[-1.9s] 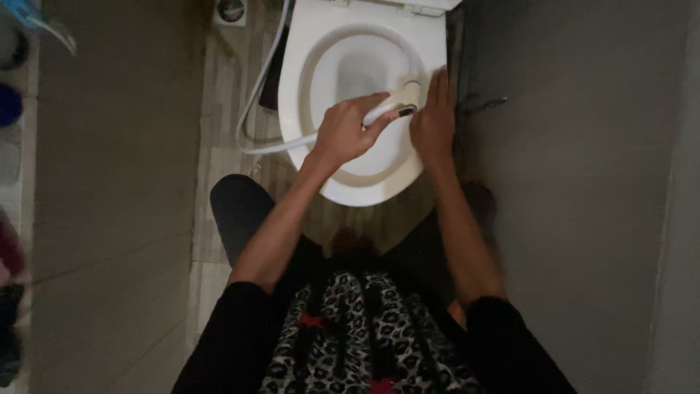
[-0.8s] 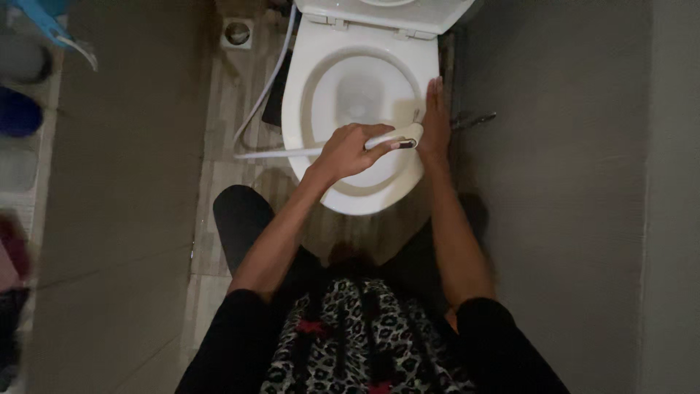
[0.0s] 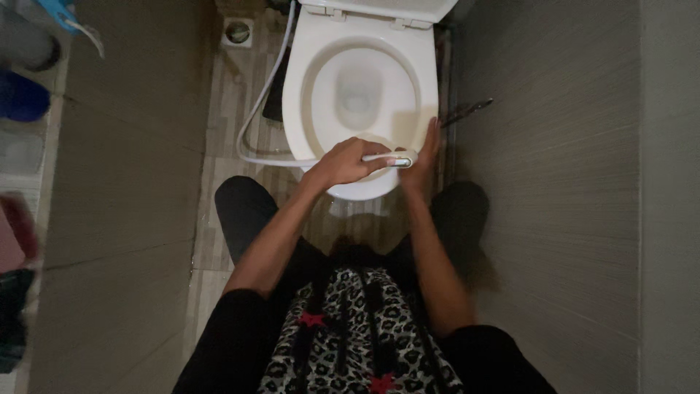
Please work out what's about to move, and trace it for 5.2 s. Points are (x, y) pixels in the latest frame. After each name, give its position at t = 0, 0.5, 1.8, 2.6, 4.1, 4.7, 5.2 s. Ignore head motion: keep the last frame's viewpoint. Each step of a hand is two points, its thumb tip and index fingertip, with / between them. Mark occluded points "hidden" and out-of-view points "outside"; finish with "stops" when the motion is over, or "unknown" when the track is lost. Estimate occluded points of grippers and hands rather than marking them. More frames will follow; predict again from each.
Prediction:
white bidet sprayer with hose: (392, 159) (389, 144) (381, 100) (396, 154) (343, 129) (291, 141) (283, 173)
left hand: (393, 163)/(390, 156) (393, 148)/(386, 145) (376, 107)/(377, 101) (400, 161)/(393, 157) (348, 142)/(334, 124) (296, 149)/(288, 137) (288, 188)/(282, 167)
right hand: (402, 146)/(434, 117) (405, 125)/(442, 104) (424, 93)/(428, 48) (407, 143)/(436, 120) (407, 155)/(438, 119) (408, 152)/(436, 118) (402, 149)/(431, 115)

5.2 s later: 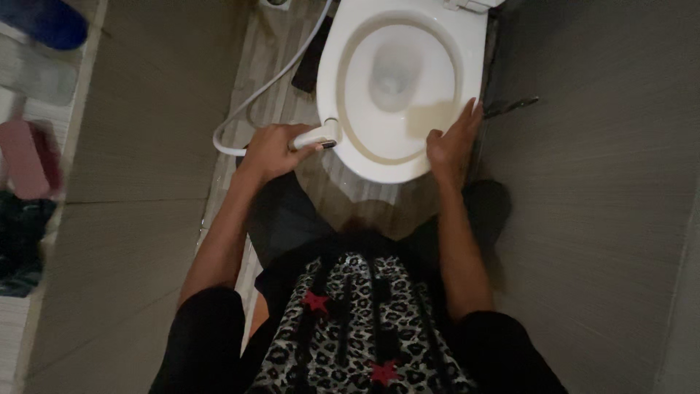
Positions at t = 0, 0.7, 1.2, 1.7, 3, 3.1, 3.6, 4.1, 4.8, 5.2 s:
white bidet sprayer with hose: (317, 135) (332, 159) (357, 177) (398, 179) (439, 138) (439, 132) (432, 122) (407, 105) (406, 94) (410, 91)
left hand: (321, 150)/(316, 129) (334, 172)/(334, 154) (356, 189)/(359, 174) (395, 193)/(395, 175) (442, 152)/(434, 126) (442, 148)/(434, 122) (435, 138)/(424, 113) (415, 118)/(404, 99) (411, 107)/(397, 89) (415, 105)/(399, 85)
right hand: (440, 131)/(478, 98) (443, 128)/(478, 96) (472, 120)/(477, 97) (476, 125)/(483, 106) (476, 106)/(490, 84) (477, 103)/(492, 81) (474, 106)/(488, 85) stops

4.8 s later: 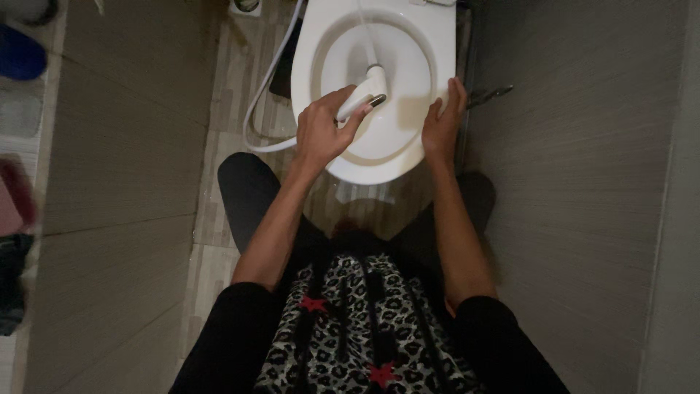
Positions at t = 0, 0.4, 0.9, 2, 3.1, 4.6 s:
white bidet sprayer with hose: (364, 94) (368, 91) (374, 90) (401, 155) (354, 110) (395, 114)
left hand: (370, 107)/(356, 90) (374, 104)/(358, 86) (381, 102)/(363, 82) (402, 167)/(398, 149) (357, 117)/(350, 102) (401, 126)/(387, 106)
right hand: (440, 100)/(451, 78) (441, 100)/(451, 79) (442, 99)/(452, 79) (431, 110)/(449, 84) (429, 104)/(446, 82) (436, 117)/(450, 95)

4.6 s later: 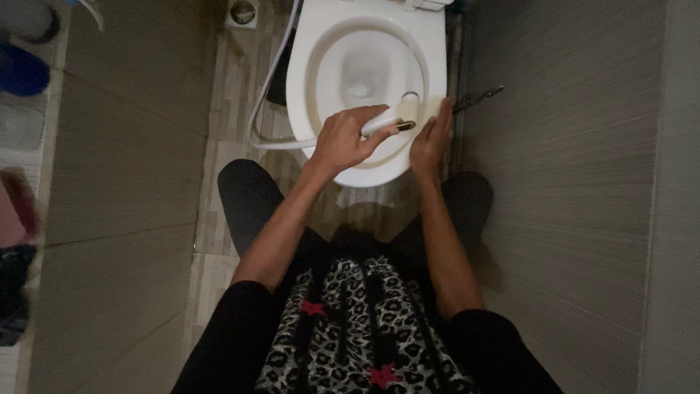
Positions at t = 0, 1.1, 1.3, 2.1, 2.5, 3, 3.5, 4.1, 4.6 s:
white bidet sprayer with hose: (392, 117) (388, 103) (399, 114) (386, 106) (406, 126) (398, 162) (401, 157) (401, 146) (394, 154)
left hand: (397, 130)/(384, 110) (393, 115)/(381, 99) (405, 125)/(390, 105) (391, 119)/(380, 102) (409, 139)/(398, 119) (398, 176)/(395, 157) (404, 167)/(399, 149) (401, 158)/(397, 141) (398, 163)/(393, 149)
right hand: (434, 119)/(447, 97) (429, 121)/(443, 102) (429, 120)/(443, 101) (431, 119)/(444, 100) (423, 118)/(445, 97) (441, 115)/(445, 98) (422, 113)/(444, 104) (412, 126)/(431, 115) (414, 118)/(444, 88)

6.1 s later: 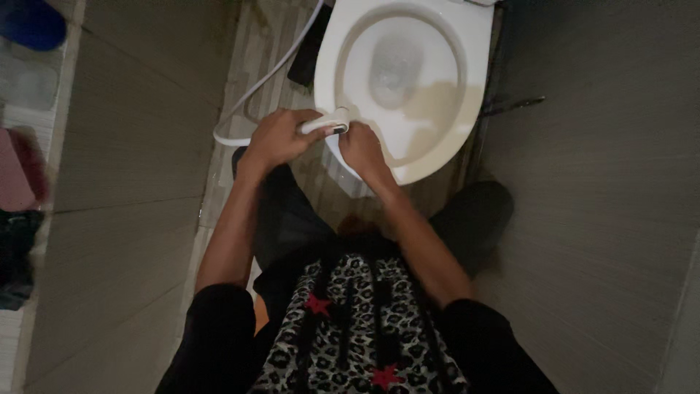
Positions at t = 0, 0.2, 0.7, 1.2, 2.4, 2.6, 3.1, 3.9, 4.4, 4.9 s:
white bidet sprayer with hose: (327, 121) (327, 123) (353, 138) (406, 144) (372, 89) (357, 98) (341, 131) (398, 173) (425, 167) (427, 143)
left hand: (334, 133)/(326, 118) (329, 137)/(323, 125) (354, 149)/(351, 139) (405, 157)/(404, 141) (380, 101)/(362, 83) (366, 109)/(348, 92) (347, 140)/(338, 126) (405, 188)/(395, 166) (427, 182)/(422, 157) (429, 162)/(421, 132)
right hand: (343, 128)/(347, 132) (336, 118)/(340, 102) (368, 115)/(371, 127) (434, 124)/(446, 100) (464, 96)/(496, 69) (463, 97)/(494, 70) (464, 99)/(494, 71) (461, 98)/(457, 88) (468, 100)/(477, 80) (477, 105)/(490, 86)

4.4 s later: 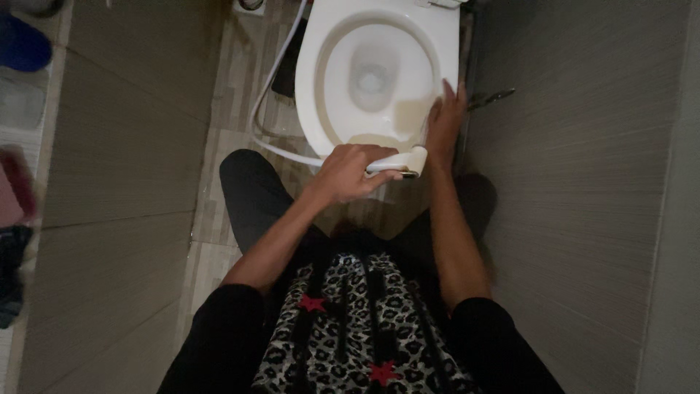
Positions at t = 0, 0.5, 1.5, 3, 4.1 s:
white bidet sprayer with hose: (398, 163) (398, 140) (342, 84) (51, 95) outside
left hand: (400, 178)/(395, 154) (402, 159)/(393, 130) (336, 115)/(330, 81) (94, 146)/(54, 130) outside
right hand: (439, 100)/(446, 80) (448, 105)/(459, 86) (338, 124)/(340, 97) (96, 138)/(80, 100) outside

